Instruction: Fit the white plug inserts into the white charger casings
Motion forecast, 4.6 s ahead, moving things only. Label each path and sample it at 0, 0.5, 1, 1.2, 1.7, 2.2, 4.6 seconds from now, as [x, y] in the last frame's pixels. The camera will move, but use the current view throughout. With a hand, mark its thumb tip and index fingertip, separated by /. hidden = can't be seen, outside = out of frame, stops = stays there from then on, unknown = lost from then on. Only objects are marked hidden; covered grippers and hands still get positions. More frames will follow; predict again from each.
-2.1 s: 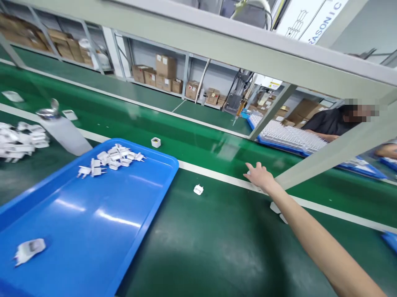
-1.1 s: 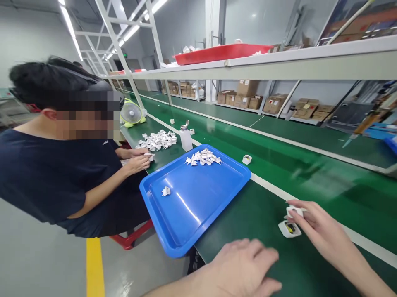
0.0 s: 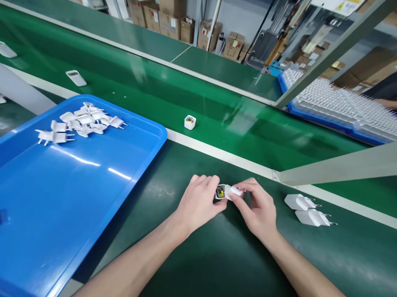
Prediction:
white charger casing: [220, 192] [221, 194] [223, 194] [225, 194] [229, 188] [301, 222] [301, 222]
white plug insert: [234, 191] [228, 191] [229, 190] [230, 190] [235, 186] hidden [316, 225]
left hand: [219, 196]/[215, 192] [220, 198]/[218, 196] [218, 197]/[218, 196] [219, 197]/[218, 196] [225, 200]/[219, 188] [206, 182]/[210, 177] [212, 199]/[205, 188]
right hand: [230, 189]/[231, 189] [227, 191]/[229, 195] [227, 190]/[229, 196] [226, 189]/[230, 198] [232, 189]/[237, 196] [238, 139]/[247, 132] [109, 129]/[101, 122]

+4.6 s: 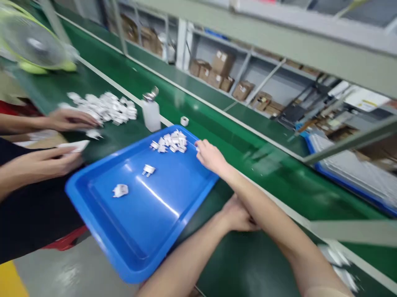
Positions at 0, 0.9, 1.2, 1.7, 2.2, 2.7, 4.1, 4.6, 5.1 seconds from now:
white charger casing: hidden [272, 223] [273, 222] [273, 222] [270, 223] [263, 225] hidden [260, 226] [262, 227]
white charger casing: hidden [274, 223] [270, 222] [270, 224] [268, 224] [331, 266] hidden hidden hidden
white plug insert: [198, 145] [283, 220] [277, 225] [274, 224] [267, 223] hidden hidden hidden hidden
white plug insert: [148, 171] [148, 171] [148, 171] [148, 171] [148, 171] [148, 171] [146, 170] [200, 176] [237, 197]
left hand: [260, 224]/[255, 214] [257, 228]/[264, 222] [257, 227]/[262, 220] [261, 228]/[262, 222] [259, 228]/[258, 223] [252, 232]/[257, 216] unknown
right hand: [198, 152]/[194, 147] [286, 219]/[281, 216] [274, 224]/[274, 222] [275, 224]/[269, 224] [268, 222]/[265, 229] [309, 206]/[313, 205] [159, 169]/[145, 167] [208, 173]/[207, 172] [195, 170]/[194, 163]

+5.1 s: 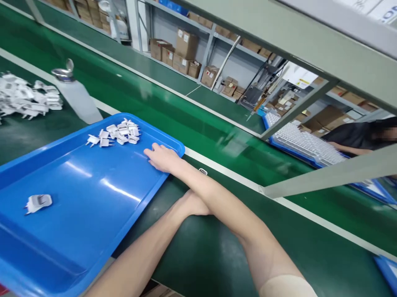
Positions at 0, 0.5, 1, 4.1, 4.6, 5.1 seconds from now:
white charger casing: [224, 205] [223, 208] [219, 212] [272, 219] [283, 222] [294, 227]
white charger casing: [203, 172] [203, 172] [203, 172] [209, 182] [217, 195] [216, 194]
white plug insert: [193, 180] [238, 195] [231, 206] [281, 221] [292, 224] [303, 228]
right hand: [149, 161]/[148, 154] [238, 194]/[233, 187] [226, 205]/[225, 201] [281, 215]/[276, 212] unknown

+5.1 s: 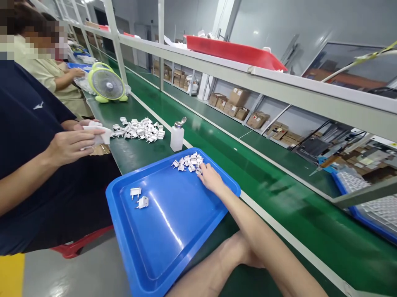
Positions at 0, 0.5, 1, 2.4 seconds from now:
white plug insert: [199, 171] [291, 246] [288, 256] [288, 262]
left hand: [276, 253]/[275, 246] [280, 280]/[273, 254] [281, 276]/[268, 254] [280, 270]/[268, 257]
right hand: [195, 172]/[198, 168] [289, 245]/[295, 243] [289, 257]/[286, 251] [287, 260]/[287, 265]

